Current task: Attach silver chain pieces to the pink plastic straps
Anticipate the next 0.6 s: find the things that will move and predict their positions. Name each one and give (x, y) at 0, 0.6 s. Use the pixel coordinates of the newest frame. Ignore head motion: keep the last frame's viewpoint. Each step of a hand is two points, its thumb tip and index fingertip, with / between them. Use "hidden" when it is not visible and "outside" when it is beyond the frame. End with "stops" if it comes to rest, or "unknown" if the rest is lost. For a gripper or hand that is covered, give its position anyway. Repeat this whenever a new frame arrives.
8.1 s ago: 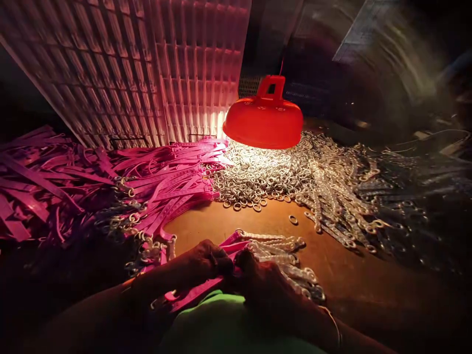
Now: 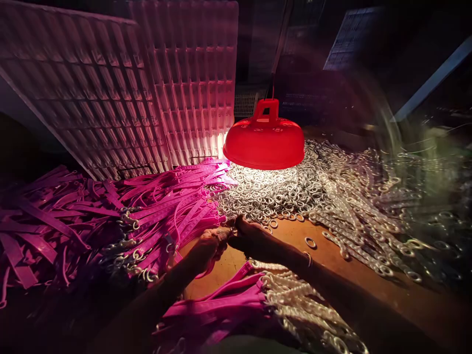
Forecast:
pink plastic strap: (209, 266) (245, 304)
right hand: (233, 240)/(231, 237) (251, 324)/(247, 318)

